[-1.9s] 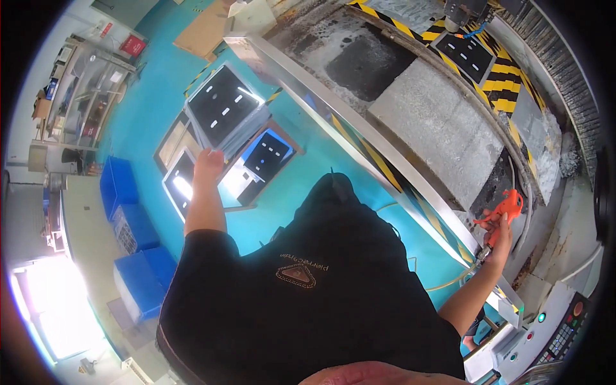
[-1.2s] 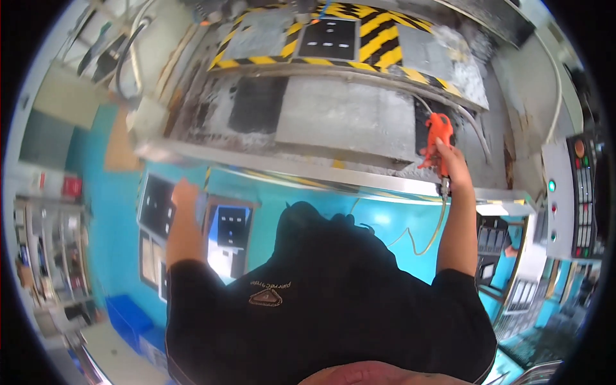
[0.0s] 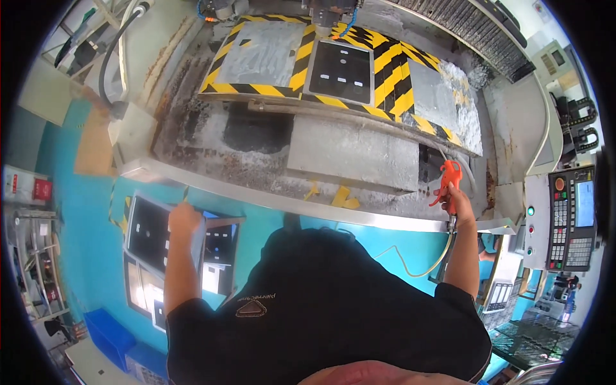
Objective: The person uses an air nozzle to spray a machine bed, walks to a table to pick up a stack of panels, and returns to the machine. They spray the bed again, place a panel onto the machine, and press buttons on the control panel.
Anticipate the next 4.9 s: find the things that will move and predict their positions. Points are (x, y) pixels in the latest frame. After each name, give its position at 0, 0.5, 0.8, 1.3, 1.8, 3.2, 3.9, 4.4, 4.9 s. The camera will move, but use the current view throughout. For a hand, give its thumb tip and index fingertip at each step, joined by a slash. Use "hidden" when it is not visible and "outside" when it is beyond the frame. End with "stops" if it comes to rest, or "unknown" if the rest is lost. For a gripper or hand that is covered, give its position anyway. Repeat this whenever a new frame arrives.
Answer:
orange air blow gun: (449, 180) (390, 126) (359, 98) (405, 126) (356, 113) (416, 164) (461, 177) (430, 174) (263, 239)
black panel with clear border: (342, 71) (342, 71) (342, 71) (342, 71) (342, 71) (342, 71) (332, 109) (208, 165) (170, 322)
left hand: (194, 212)/(190, 211) (209, 232)/(201, 222) (231, 228)/(230, 211) (247, 227)/(250, 212) (251, 224)/(255, 207) (307, 132)/(301, 132) (288, 127)/(285, 126) (178, 216)/(171, 206) (187, 352)/(186, 349)
right hand: (452, 181)/(443, 191) (396, 141)/(404, 151) (362, 113)/(379, 121) (410, 140)/(418, 137) (358, 125)/(366, 121) (405, 182)/(411, 182) (448, 186)/(438, 186) (437, 167)/(422, 177) (299, 221)/(304, 223)

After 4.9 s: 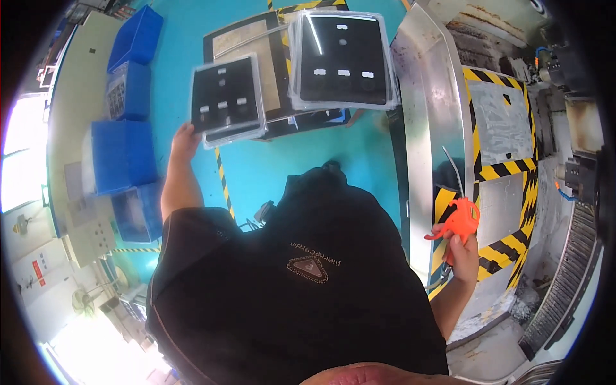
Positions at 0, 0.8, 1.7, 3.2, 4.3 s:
orange air blow gun: (460, 223) (470, 274) (462, 287) (446, 348) (446, 348)
black panel with clear border: (225, 96) (268, 110) (268, 110) hidden hidden
black panel with clear border: (342, 58) (335, 60) (328, 53) (517, 197) (478, 209)
left hand: (192, 126)/(192, 123) (298, 57)/(281, 45) (293, 51)/(266, 54) (532, 153)/(528, 155) unknown
right hand: (457, 234)/(448, 234) (455, 281)/(451, 280) (455, 291)/(454, 298) (503, 282)/(504, 278) (478, 245)/(476, 245)

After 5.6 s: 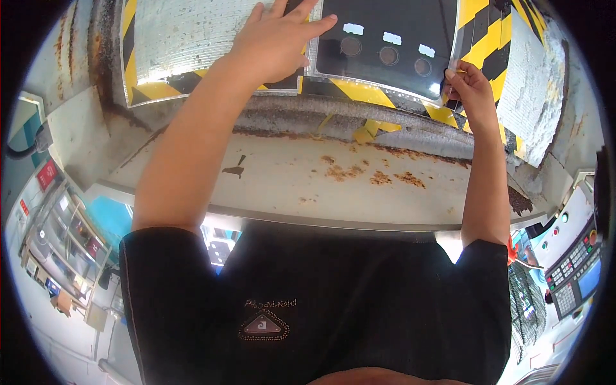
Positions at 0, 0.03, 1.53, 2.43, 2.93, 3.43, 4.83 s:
black panel with clear border: (388, 27) (388, 27) (389, 14) (388, 14) (385, 15) (380, 28) (384, 23)
right hand: (447, 71)/(447, 66) (447, 71)/(446, 66) (443, 72)/(443, 69) (437, 78)/(454, 56) (432, 74)/(450, 52) stops

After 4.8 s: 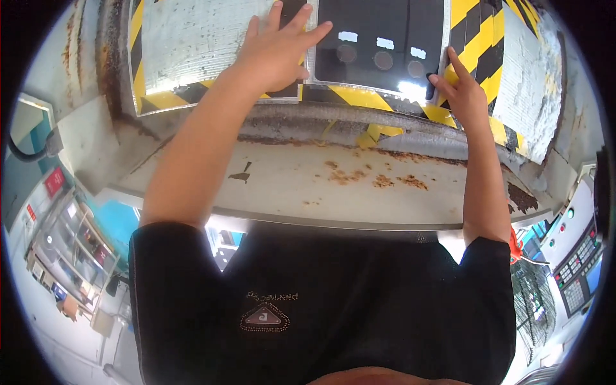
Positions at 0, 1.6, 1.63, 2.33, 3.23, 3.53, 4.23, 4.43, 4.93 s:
black panel with clear border: (381, 29) (370, 7) (370, 7) (380, 20) (379, 17) (380, 17) (381, 17) (380, 17) (378, 25)
left hand: (304, 70)/(324, 25) (274, 47)/(276, 13) (274, 49)/(277, 14) (299, 60)/(319, 20) (308, 84)/(319, 29) (309, 86)/(320, 26) (308, 86)/(321, 27) (304, 81)/(319, 26) (294, 79)/(319, 25)
right hand: (431, 77)/(449, 52) (503, 180)/(515, 157) (502, 178)/(515, 153) (431, 66)/(453, 43) (430, 76)/(448, 47) (431, 73)/(447, 48) (430, 72)/(447, 47) (430, 71)/(446, 46) (425, 69)/(444, 45)

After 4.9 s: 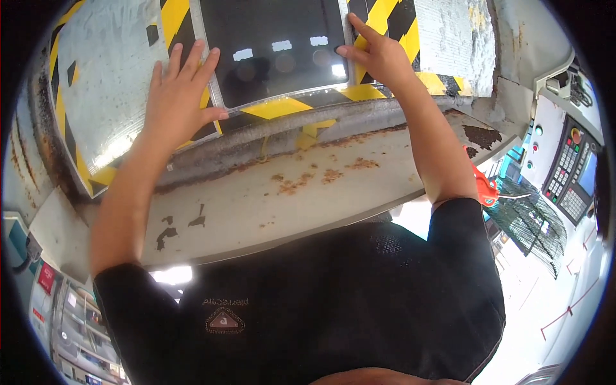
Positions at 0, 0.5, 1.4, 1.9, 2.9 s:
right hand: (337, 52)/(350, 20) (338, 53)/(351, 20) (439, 131)/(449, 63) (520, 183)/(525, 184) (379, 235)/(377, 239)

